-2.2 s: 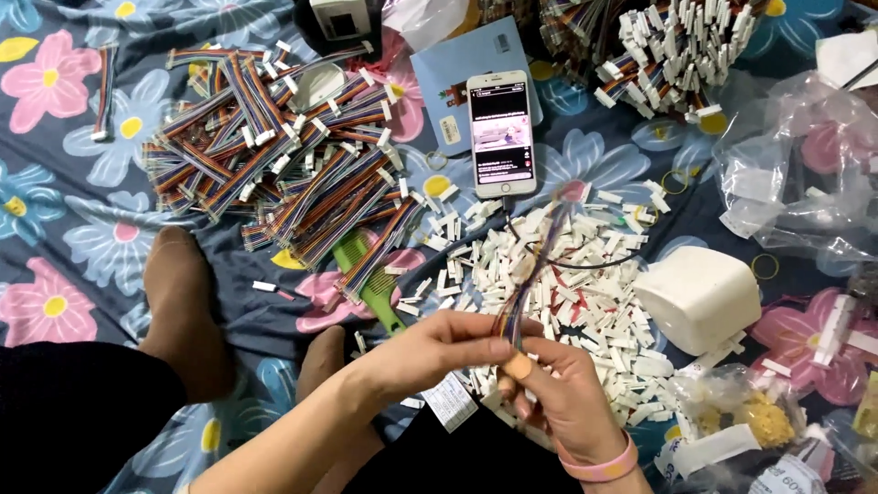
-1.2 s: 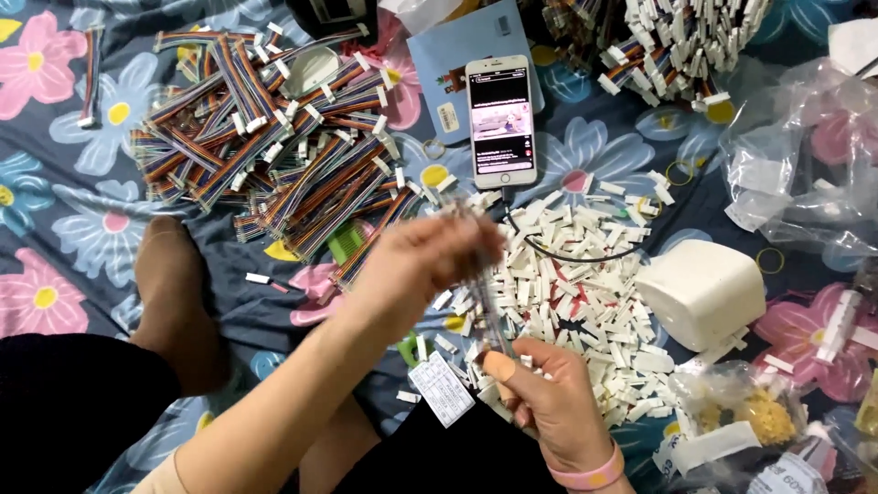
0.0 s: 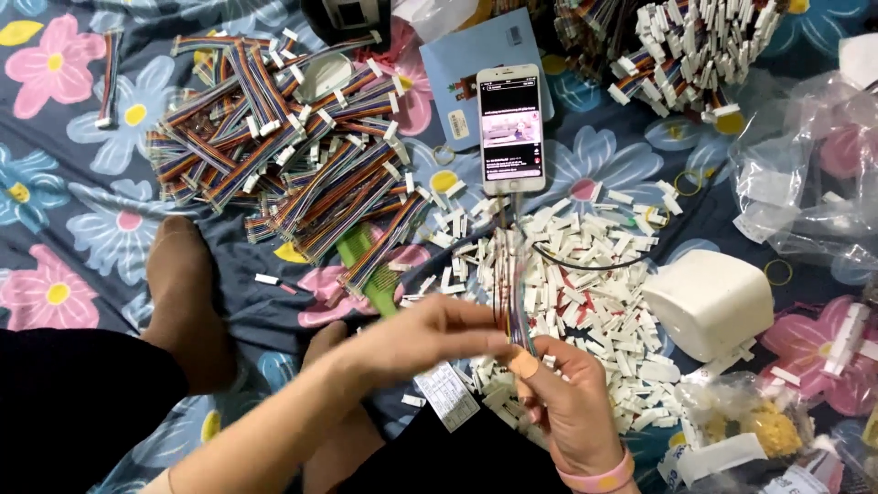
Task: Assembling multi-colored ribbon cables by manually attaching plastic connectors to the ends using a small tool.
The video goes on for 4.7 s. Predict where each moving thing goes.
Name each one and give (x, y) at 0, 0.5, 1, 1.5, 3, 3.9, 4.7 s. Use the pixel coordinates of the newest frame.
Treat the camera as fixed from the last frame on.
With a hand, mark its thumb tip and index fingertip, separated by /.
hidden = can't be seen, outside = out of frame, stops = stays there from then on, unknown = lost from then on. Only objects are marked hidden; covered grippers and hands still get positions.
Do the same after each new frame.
multi-colored ribbon cable: (512, 285) (479, 280) (471, 283) (469, 398) (492, 354) (444, 372) (434, 363)
left hand: (506, 328)/(517, 330) (495, 277)/(513, 279) (463, 218)/(483, 220) (546, 367)/(533, 381) (527, 348)/(534, 356) (504, 366)/(510, 377) (501, 377)/(489, 386)
right hand: (513, 352)/(513, 361) (494, 357)/(496, 375) (488, 364)/(492, 381) (543, 337)/(530, 345) (561, 326)/(533, 316) (523, 357)/(502, 338) (546, 367)/(523, 343)

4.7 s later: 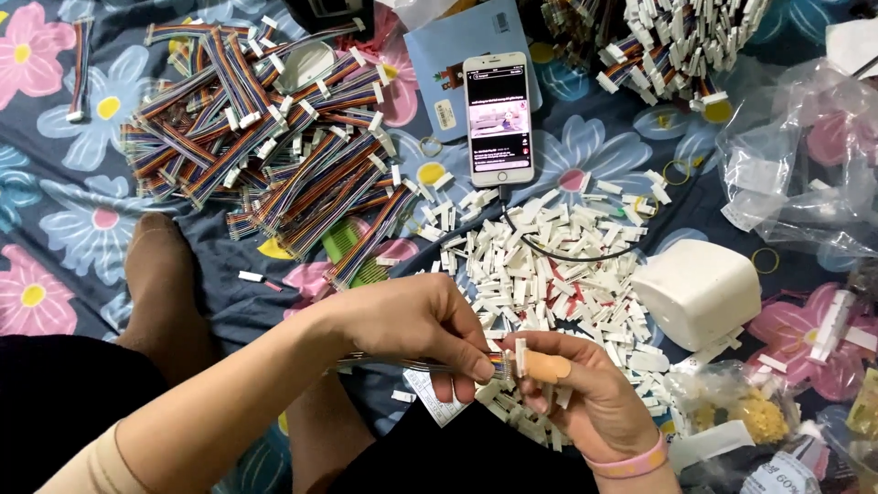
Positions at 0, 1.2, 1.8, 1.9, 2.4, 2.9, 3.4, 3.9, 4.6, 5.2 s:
multi-colored ribbon cable: (423, 364) (417, 357) (416, 360) (414, 364) (478, 359) (477, 355) (465, 339) (410, 332) (412, 321) (418, 296)
small white plastic connector: (521, 357) (506, 360) (502, 360) (501, 359) (494, 357) (490, 353) (496, 345) (502, 340) (516, 335) hidden
left hand: (491, 376)/(478, 386) (485, 371)/(471, 381) (484, 373)/(468, 381) (485, 376)/(467, 385) (474, 370)/(455, 385) (475, 355)/(452, 380) (472, 348)/(446, 351) (482, 341)/(445, 351) (495, 347)/(492, 335) (438, 292)/(443, 302)
right hand: (537, 363)/(514, 339) (524, 364)/(506, 343) (519, 366)/(503, 346) (519, 367)/(502, 348) (497, 366)/(494, 353) (493, 359)/(491, 347) (505, 354)/(500, 338) (508, 348)/(504, 335) (522, 344)/(517, 331) (527, 341)/(510, 334)

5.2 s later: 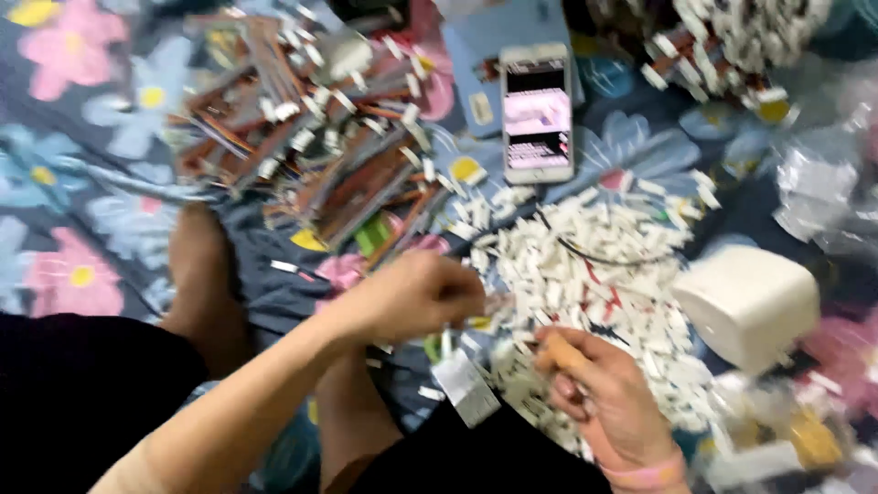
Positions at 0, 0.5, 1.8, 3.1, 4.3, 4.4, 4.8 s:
green plastic comb: (384, 254) (384, 254) (389, 278) (407, 59) stops
white printed paper label: (465, 388) (465, 388) (465, 388) (458, 418) hidden hidden hidden
left hand: (467, 289)/(471, 298) (385, 211)/(388, 159) (378, 235)/(351, 201) (383, 270)/(379, 269) (372, 381)/(396, 292) (361, 358)/(392, 298) (439, 325)/(443, 304)
right hand: (554, 342)/(537, 334) (572, 318)/(551, 313) (570, 311)/(557, 306) (463, 406)/(475, 384) (475, 350)/(473, 328) (466, 342)/(477, 312) (471, 365)/(474, 362)

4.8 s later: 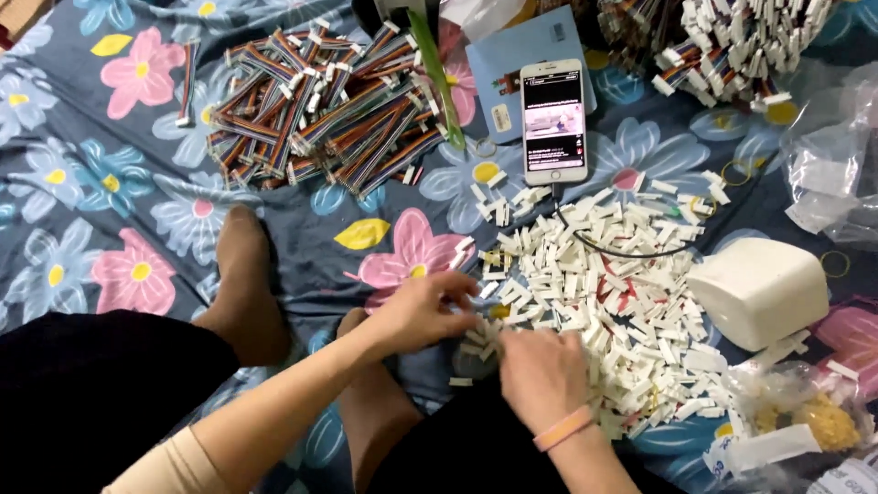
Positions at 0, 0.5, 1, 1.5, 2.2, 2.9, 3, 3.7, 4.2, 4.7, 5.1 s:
white smartphone: (553, 122) (553, 122) (553, 122) (553, 122) (553, 122) (553, 122) (553, 122) (568, 128) (632, 194) (698, 261) (690, 265)
left hand: (468, 320)/(471, 302) (510, 258)/(510, 227) (555, 217)/(545, 192) (559, 241)/(560, 244) (507, 310)/(514, 278) (600, 195)/(595, 138) (602, 193)/(595, 140) (543, 132)/(551, 142) (595, 190)/(609, 201) (665, 249)/(676, 242) (659, 326)/(665, 280)
right hand: (498, 360)/(501, 359) (452, 404)/(461, 392) (505, 370)/(501, 353) (507, 355)/(516, 350) (554, 341)/(546, 344) (552, 333)/(544, 338) (550, 334)/(544, 339) (550, 322)/(545, 322) (729, 266)/(698, 236) (795, 269)/(708, 224) (788, 271)/(701, 224)

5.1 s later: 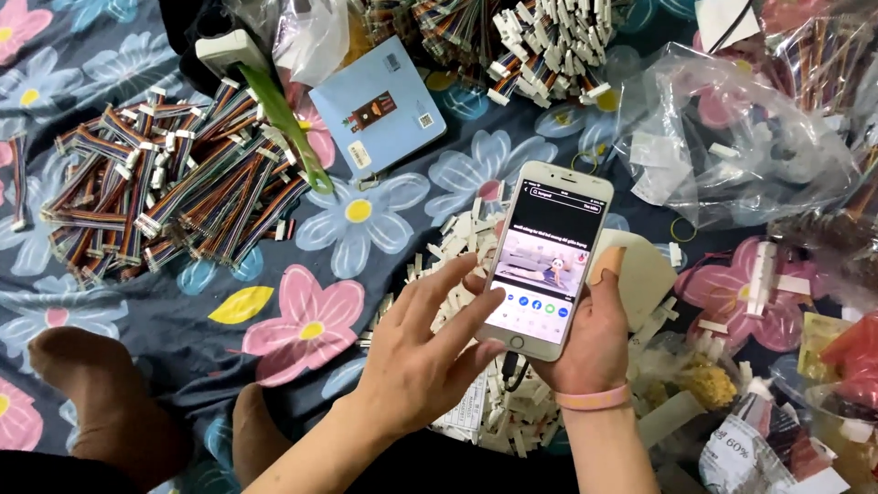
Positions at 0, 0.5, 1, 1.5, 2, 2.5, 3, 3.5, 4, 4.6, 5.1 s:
left hand: (498, 341)/(495, 294) (509, 367)/(501, 302) (517, 390)/(508, 328) (519, 391)/(511, 324) (490, 382)/(485, 305) (490, 377)/(476, 300) (487, 352)/(473, 293) (469, 310)/(481, 275) (465, 351)/(474, 313) (487, 380)/(487, 324) (490, 382)/(492, 323)
right hand: (611, 254)/(539, 222) (611, 257)/(533, 227) (606, 258)/(537, 232) (608, 258)/(536, 231) (610, 255)/(523, 221) (615, 253)/(521, 221) (616, 252)/(529, 217) (609, 258)/(546, 226) (608, 255)/(522, 224) (609, 256)/(534, 225) (610, 254)/(521, 224)

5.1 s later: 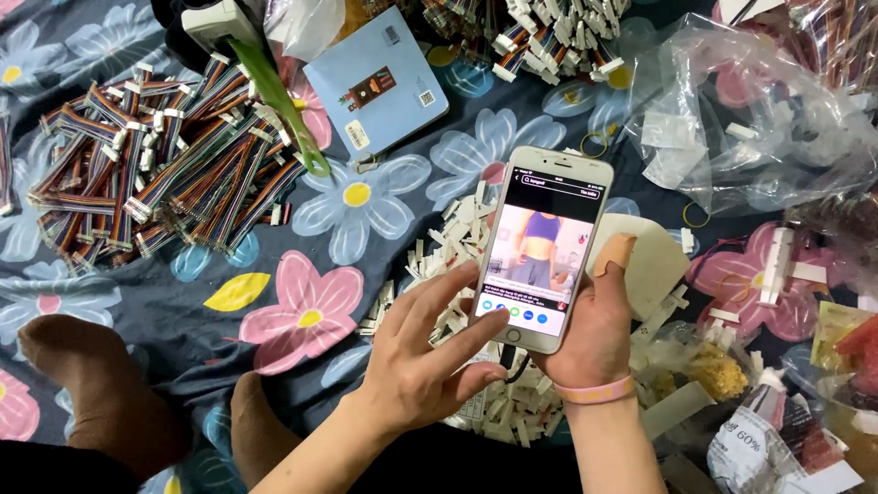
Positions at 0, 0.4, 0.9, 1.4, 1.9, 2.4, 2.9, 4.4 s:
left hand: (497, 377)/(498, 315) (500, 374)/(501, 309) (499, 375)/(499, 310) (513, 393)/(513, 310) (496, 387)/(485, 291) (499, 374)/(488, 283) (517, 357)/(503, 269) (510, 362)/(496, 277)

